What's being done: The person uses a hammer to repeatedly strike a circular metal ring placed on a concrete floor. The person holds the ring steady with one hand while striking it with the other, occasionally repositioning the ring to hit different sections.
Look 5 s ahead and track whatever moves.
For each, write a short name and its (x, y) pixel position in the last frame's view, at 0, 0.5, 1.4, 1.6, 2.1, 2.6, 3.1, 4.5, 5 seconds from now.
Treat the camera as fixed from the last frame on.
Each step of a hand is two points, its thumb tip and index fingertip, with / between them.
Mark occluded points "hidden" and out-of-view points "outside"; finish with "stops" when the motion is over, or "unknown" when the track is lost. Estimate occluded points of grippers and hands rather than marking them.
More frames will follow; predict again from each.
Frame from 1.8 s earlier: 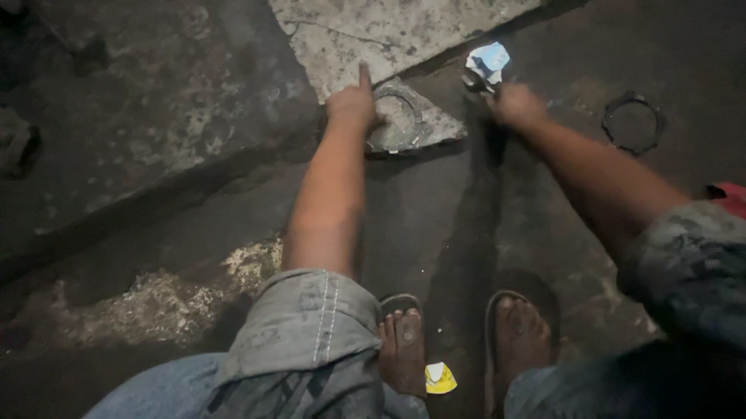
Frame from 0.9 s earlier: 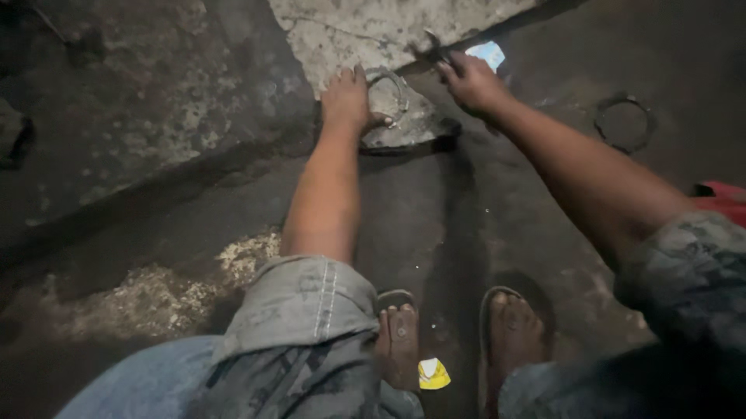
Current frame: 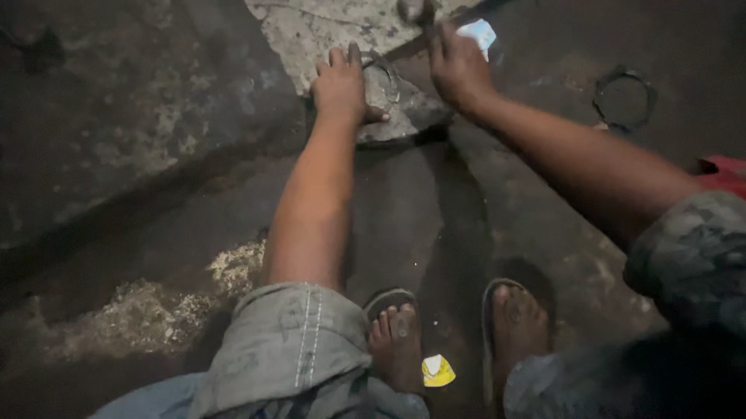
grey metal ring with tabs: (368, 92) (370, 88) (371, 95) (372, 98) (362, 104) (366, 106) stops
large open-ended steel wrench: (443, 44) (445, 101) (449, 111) (440, 114) (441, 102) (442, 100) (442, 102) (442, 108) (449, 110)
left hand: (386, 122)/(350, 43) (386, 118)/(348, 40) (382, 129)/(345, 47) (385, 129)/(346, 50) (390, 121)/(341, 56) (347, 85)/(318, 65) (374, 145)/(349, 68) (312, 280)/(303, 267) (309, 322)/(294, 310)
right hand: (435, 43)/(439, 39) (412, 95)/(433, 95) (413, 102)/(430, 103) (407, 107)/(419, 106) (419, 93)/(427, 94) (420, 92)/(439, 96) (418, 94)/(427, 91) (417, 97)/(432, 101) (419, 95)/(435, 102)

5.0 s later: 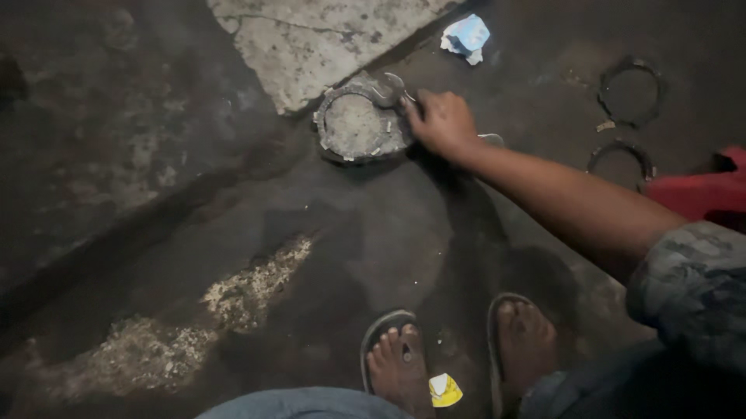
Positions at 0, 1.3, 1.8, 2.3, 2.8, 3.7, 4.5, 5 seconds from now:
large open-ended steel wrench: (436, 116) (426, 111) (429, 111) (434, 106) (440, 94) (429, 71) (424, 105) (431, 104)
left hand: (312, 343)/(296, 331) (356, 168)/(341, 84) (371, 158)/(348, 74) (376, 148)/(323, 88) (380, 144)/(320, 78) stops
right hand: (404, 104)/(422, 109) (396, 105)/(413, 102) (397, 106)/(407, 103) (404, 109)/(410, 104) (404, 95)/(396, 79) (392, 68)/(405, 66) (399, 99)/(417, 100) (400, 108)/(414, 105)

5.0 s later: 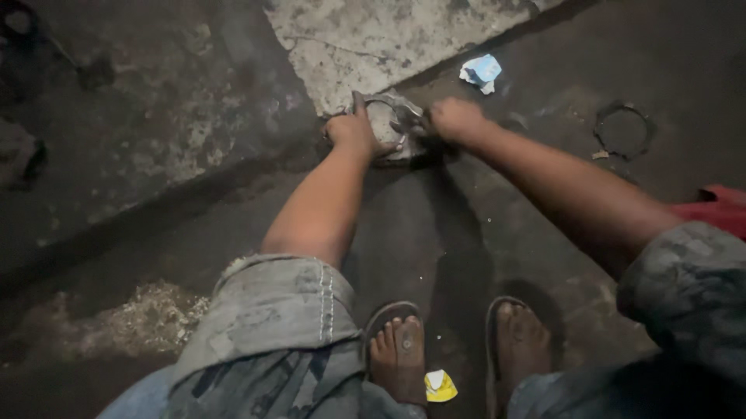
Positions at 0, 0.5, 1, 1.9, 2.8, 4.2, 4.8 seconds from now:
large open-ended steel wrench: (450, 121) (455, 122) (453, 121) (449, 134) (467, 113) (461, 128) (453, 104)
left hand: (399, 149)/(350, 85) (398, 148)/(350, 87) (397, 148)/(348, 84) (398, 150)/(353, 85) (382, 141)/(383, 78) (379, 150)/(390, 78) (389, 151)/(390, 81)
right hand: (421, 121)/(435, 120) (437, 126)/(440, 124) (431, 124)/(441, 120) (416, 122)/(431, 123) (447, 100)/(448, 108) (424, 129)/(437, 128) (427, 107)/(434, 108)

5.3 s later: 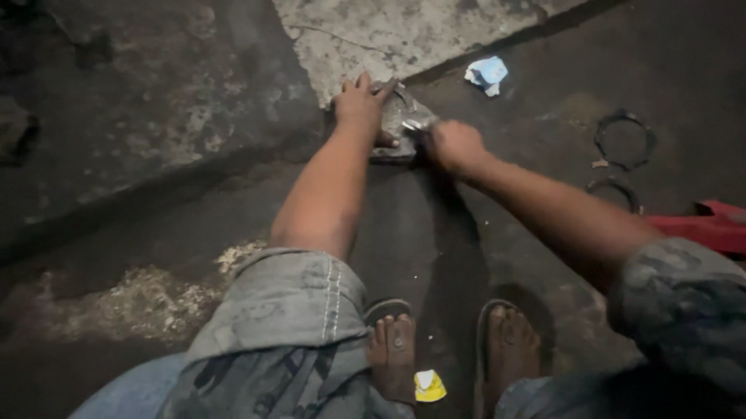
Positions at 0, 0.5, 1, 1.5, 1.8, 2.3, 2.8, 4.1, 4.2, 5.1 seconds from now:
grey metal ring with tabs: (381, 116) (384, 118) (383, 118) (380, 121) (383, 120) (393, 123) (380, 124) (389, 126) (389, 123) (398, 122)
large open-ended steel wrench: (450, 145) (455, 107) (442, 97) (447, 125) (455, 131) (453, 128) (443, 126) stops
left hand: (391, 151)/(392, 78) (392, 153)/(392, 80) (392, 152)/(386, 80) (398, 151)/(380, 77) (386, 157)/(384, 83) (389, 137)/(393, 89) (402, 144)/(362, 85) (406, 153)/(378, 89) (409, 155)/(379, 92) (411, 149)/(383, 88)
right hand: (425, 129)/(433, 128) (428, 93)/(444, 101) (420, 88)/(429, 90) (414, 126)/(429, 125) (413, 125)/(428, 126) (416, 124)/(432, 123) (419, 121)/(424, 123) (407, 92)/(417, 93) (406, 108)/(423, 110) (410, 121)/(423, 119)

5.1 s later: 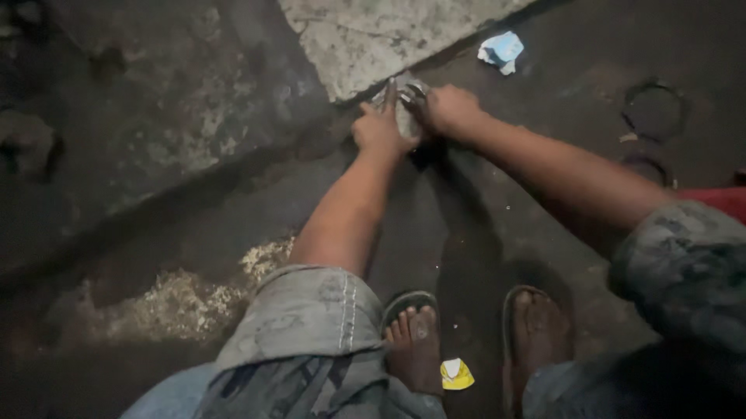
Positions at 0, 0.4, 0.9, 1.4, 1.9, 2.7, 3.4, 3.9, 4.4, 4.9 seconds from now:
grey metal ring with tabs: (402, 114) (401, 114) (399, 113) (404, 124) (394, 118) (399, 117) (397, 119) (395, 125) (387, 121) (386, 121)
large open-ended steel wrench: (450, 109) (454, 100) (463, 104) (446, 90) (458, 102) (456, 111) (451, 107) (461, 105) (472, 105) (514, 116)
left hand: (417, 141)/(385, 81) (418, 140)/(387, 79) (422, 140)/(384, 79) (419, 151)/(387, 87) (417, 142)/(375, 81) (417, 143)/(378, 86) (423, 144)/(376, 81) (422, 152)/(382, 83) (415, 142)/(382, 77) (355, 111)/(354, 99)
right hand: (414, 113)/(428, 109) (412, 91)/(426, 93) (428, 99)/(440, 100) (421, 88)/(432, 90) (409, 94)/(423, 94) (420, 106)/(427, 103) (421, 102)/(432, 101) (441, 98)/(448, 93) (455, 95)/(462, 93) (501, 112)/(508, 107)

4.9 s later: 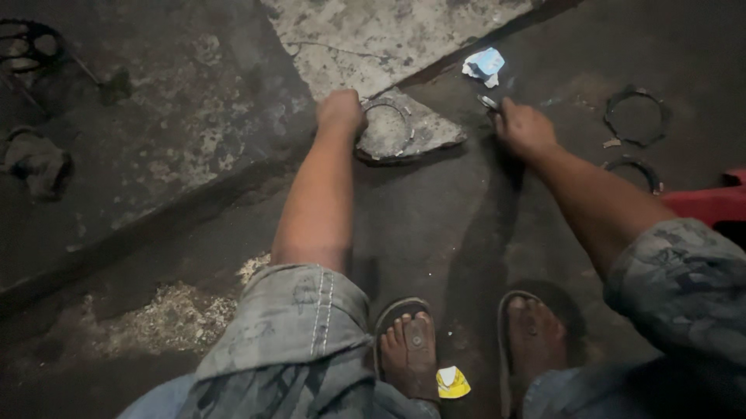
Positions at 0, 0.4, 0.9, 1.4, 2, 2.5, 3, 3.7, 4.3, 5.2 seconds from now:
large open-ended steel wrench: (511, 122) (497, 113) (466, 125) (474, 120) (469, 120) (464, 121) (473, 108) (466, 127) (471, 119) (470, 119)
left hand: (354, 118)/(353, 107) (362, 113)/(356, 92) (402, 152)/(371, 82) (405, 151)/(371, 78) (403, 151)/(369, 77) (399, 146)/(369, 77) (405, 148)/(366, 79) (404, 149)/(366, 78) (398, 142)/(372, 70) (396, 156)/(379, 77)
right hand: (497, 119)/(505, 113) (482, 109)/(490, 105) (422, 121)/(443, 123) (422, 123)/(443, 119) (409, 124)/(436, 118) (412, 123)/(424, 120) (429, 107)/(441, 106) (412, 112)/(432, 113) (413, 113)/(433, 114) (413, 123)/(434, 125)

